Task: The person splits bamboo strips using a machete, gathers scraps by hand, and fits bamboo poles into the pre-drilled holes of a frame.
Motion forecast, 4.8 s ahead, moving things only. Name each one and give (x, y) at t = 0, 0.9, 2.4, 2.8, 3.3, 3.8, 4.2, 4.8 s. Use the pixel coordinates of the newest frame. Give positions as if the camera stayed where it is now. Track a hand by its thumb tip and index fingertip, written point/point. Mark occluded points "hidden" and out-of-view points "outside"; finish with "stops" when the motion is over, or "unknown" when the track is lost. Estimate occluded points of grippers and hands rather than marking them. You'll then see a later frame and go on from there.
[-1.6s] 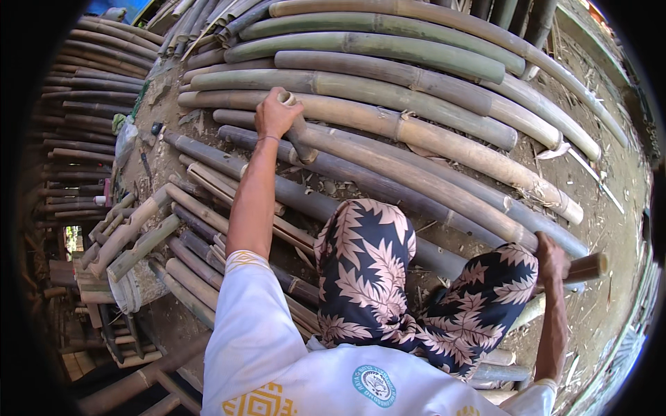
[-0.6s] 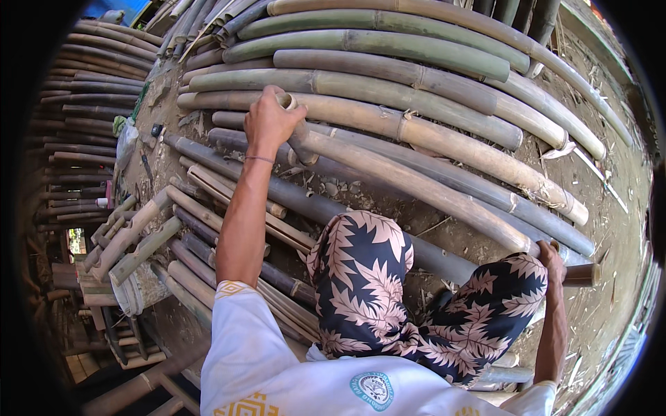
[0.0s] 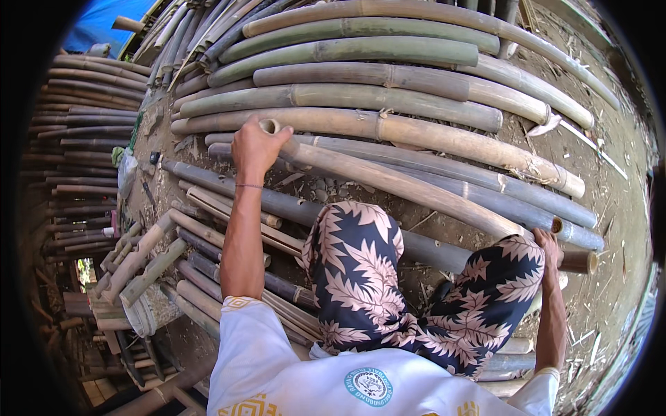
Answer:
long bamboo pole with crosspiece: (416, 191) (419, 182) (413, 136) (363, 99) (306, 108) (130, 191) (58, 204) (90, 137)
short bamboo piece with hole: (279, 142) (291, 145) (280, 100) (228, 108) (178, 166) (138, 315) (93, 302) (73, 189)
left hand: (290, 130)/(264, 121) (310, 180)/(299, 162) (289, 147)/(274, 127) (245, 149)/(231, 135) (168, 202)/(177, 200) (135, 362)/(138, 346) (95, 339)/(98, 337) (70, 206)/(69, 213)
right hand: (533, 241)/(534, 233) (532, 233)/(534, 218) (545, 223)/(552, 198) (550, 147)/(544, 119) (556, 90)/(539, 62) outside unknown

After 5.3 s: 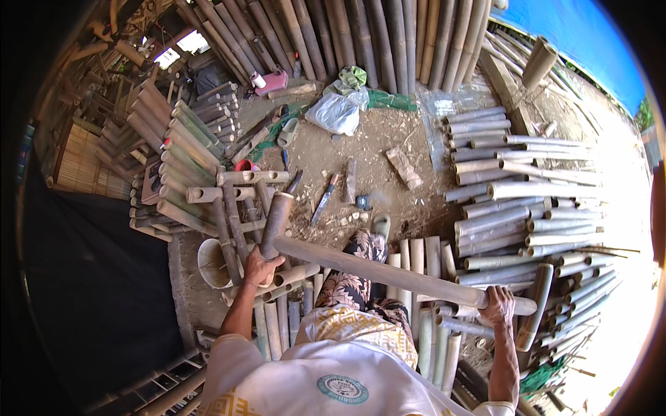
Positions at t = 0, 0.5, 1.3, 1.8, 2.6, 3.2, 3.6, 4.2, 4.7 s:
long bamboo pole with crosspiece: (395, 277) (379, 151) (328, 109) (318, 127) (294, 163) (312, 221) (394, 189) (381, 157) (395, 145)
short bamboo piece with hole: (275, 226) (279, 159) (292, 218) (360, 236) (406, 190) (393, 209) stops
small dark wooden chopping block: (351, 181) (351, 181) (351, 181) (351, 181) (351, 181) (351, 181) (351, 181) (340, 167) (343, 159)
left hand: (283, 259)/(266, 246) (284, 180)/(265, 173) (318, 206)/(309, 222) (380, 208)/(385, 227) (393, 167)/(411, 170) (360, 223)/(367, 231) (385, 202)/(392, 208) (403, 138)/(403, 148) (405, 135)/(406, 142)
right hand: (481, 300)/(489, 294) (472, 155)/(474, 142) (360, 48)/(349, 43) (292, 62)/(280, 65) (248, 117)/(243, 127) (322, 234)/(314, 242) (358, 184)/(349, 200) (338, 157)/(333, 172) (329, 200)/(320, 201)

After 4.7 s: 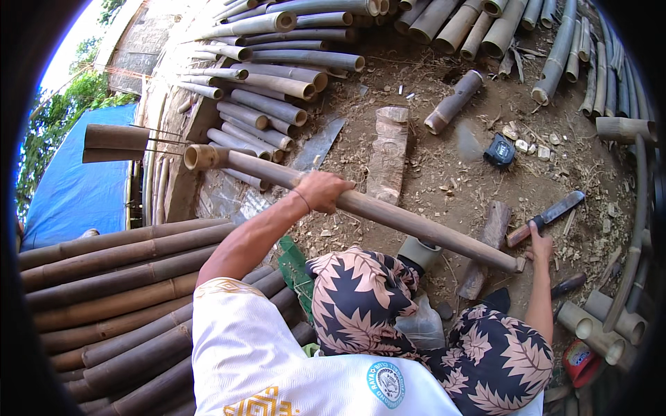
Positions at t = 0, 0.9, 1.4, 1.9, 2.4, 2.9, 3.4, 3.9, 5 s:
long bamboo pole with crosspiece: (364, 205) (385, 208) (385, 210) (386, 208) (383, 216) (383, 215) (382, 216) (392, 207) (389, 207)
machete: (545, 217) (512, 236) (491, 219) (505, 253) (496, 243) (502, 225) (494, 235) (514, 200) (498, 230)
left hand: (330, 205)/(341, 193) (369, 213)/(375, 201) (368, 213)/(374, 202) (370, 213)/(376, 202) (368, 218)/(374, 207) (369, 216)/(375, 207) (369, 226)/(379, 211) (376, 208)/(384, 199) (378, 207)/(386, 197)
right hand: (532, 222)/(537, 236) (504, 286)/(520, 272) (495, 275)/(508, 262) (500, 273)/(512, 266) (497, 272)/(507, 271) (501, 270)/(510, 266) (496, 272)/(506, 269) (503, 270)/(516, 258) (499, 270)/(510, 267)

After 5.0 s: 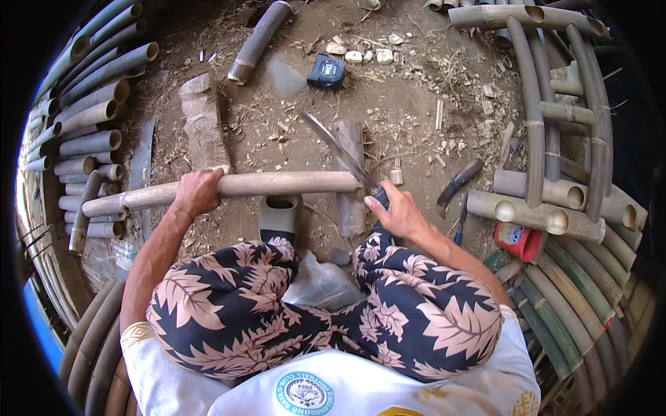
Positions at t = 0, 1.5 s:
left hand: (213, 191)/(217, 177) (231, 192)/(232, 177)

